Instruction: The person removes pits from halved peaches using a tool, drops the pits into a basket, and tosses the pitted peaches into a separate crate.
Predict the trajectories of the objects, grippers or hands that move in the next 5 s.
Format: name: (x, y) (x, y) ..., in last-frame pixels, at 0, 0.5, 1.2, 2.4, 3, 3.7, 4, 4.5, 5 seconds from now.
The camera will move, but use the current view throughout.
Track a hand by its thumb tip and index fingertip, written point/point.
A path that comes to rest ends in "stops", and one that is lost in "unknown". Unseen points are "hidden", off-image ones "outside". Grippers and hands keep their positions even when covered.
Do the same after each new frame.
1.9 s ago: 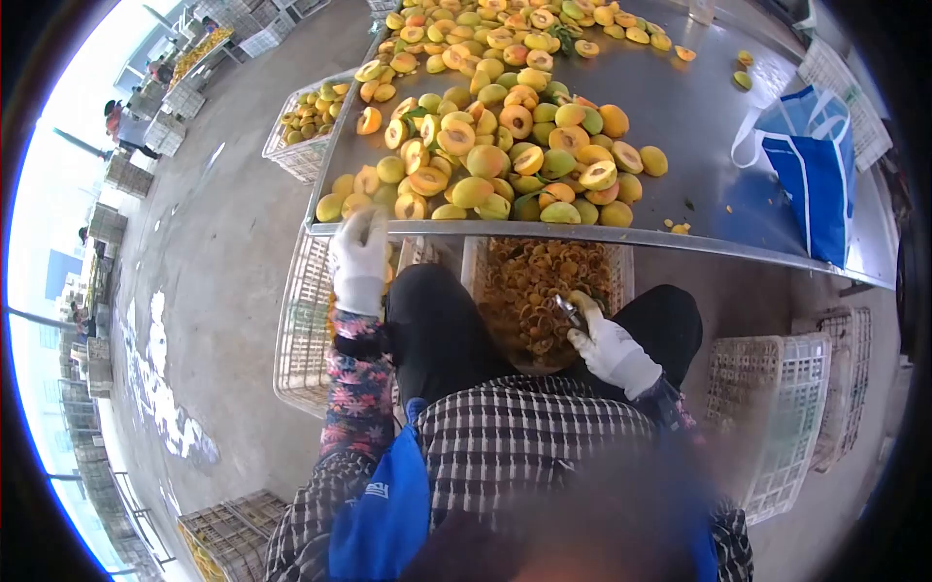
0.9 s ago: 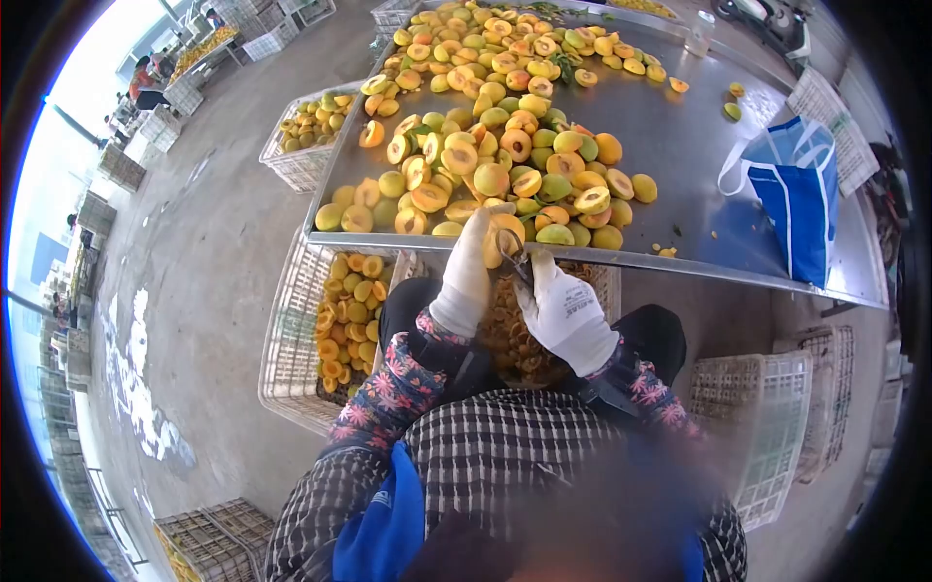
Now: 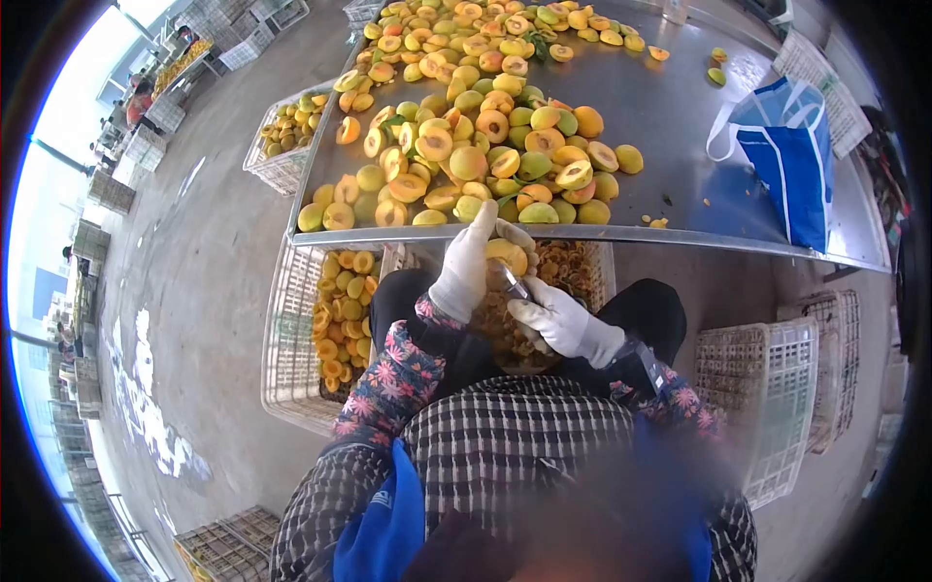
metal pitting tool: (513, 282) (546, 306) (536, 302) (526, 239) (517, 261) (518, 277) (515, 277) (514, 279) (539, 295)
yellow peach half: (505, 258) (434, 230) hidden hidden hidden hidden hidden hidden hidden
yellow peach half: (408, 186) (408, 186) (389, 165) (501, 227) (499, 245) (500, 252) (497, 251) (506, 253) (532, 249)
left hand: (484, 203)/(518, 240) (435, 220)/(442, 227) (422, 181)/(395, 173) (472, 205)/(497, 189) (463, 212)/(501, 211) (462, 201)/(515, 230) (471, 208)/(509, 232) (477, 208)/(511, 232) (529, 228)/(545, 248)
right hand: (514, 302)/(511, 294) (551, 331)/(553, 328) (545, 320)/(550, 297) (527, 272)/(533, 241) (522, 285)/(527, 254) (521, 296)/(523, 268) (516, 298)/(516, 272) (510, 294)/(507, 294) (551, 295)/(537, 318)

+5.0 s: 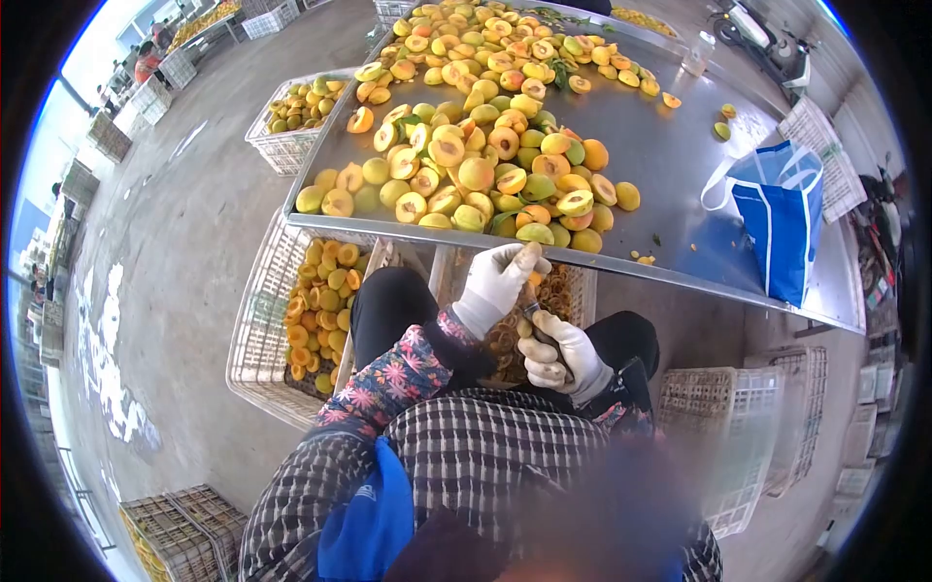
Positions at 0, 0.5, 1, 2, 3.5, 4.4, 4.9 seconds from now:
metal pitting tool: (532, 310) (532, 315) (543, 328) (512, 275) (507, 271) (542, 324) (535, 305)
yellow peach half: (530, 265) (526, 278) (416, 238) hidden hidden hidden hidden
yellow peach half: (411, 207) (411, 207) (408, 200) (400, 182) (501, 242) hidden hidden
left hand: (532, 245)/(542, 266) (532, 252)/(536, 273) (407, 200)/(418, 211) (391, 169)/(404, 166) (485, 202)/(506, 215) (441, 214)/(416, 209) (447, 214)/(434, 189)
right hand: (542, 311)/(527, 331) (530, 327)/(524, 339) (546, 352)/(551, 335) (511, 300)/(517, 273) (508, 288)/(496, 296) (548, 344)/(550, 312) (542, 325)/(543, 287)

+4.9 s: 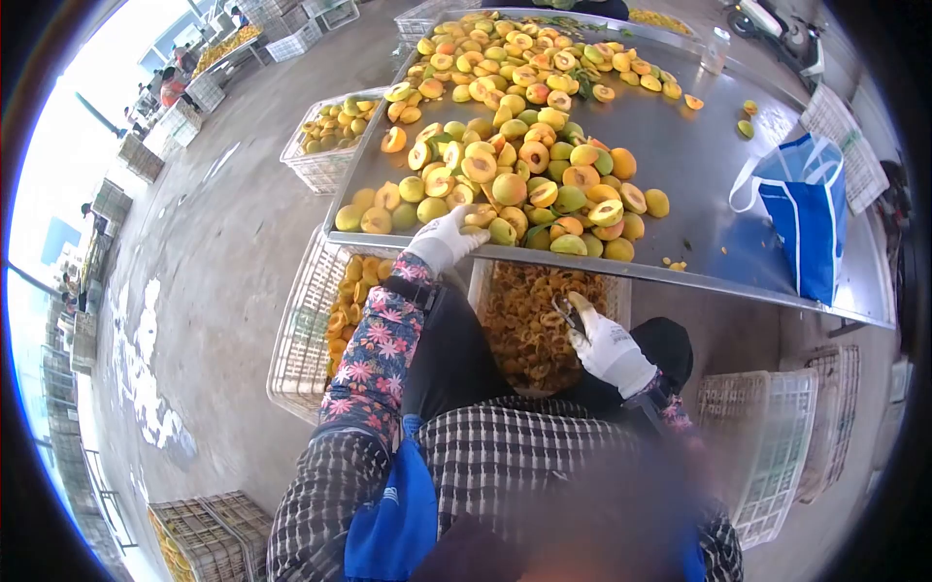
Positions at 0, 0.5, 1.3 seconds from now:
metal pitting tool: (569, 314) (533, 261) (538, 297)
yellow peach half: (470, 228) (510, 243) (512, 249)
left hand: (482, 229)/(469, 205) (489, 218)/(520, 210) (507, 228)/(529, 220)
right hand: (577, 334)/(577, 297) (538, 286)/(548, 258) (531, 316)/(537, 291)

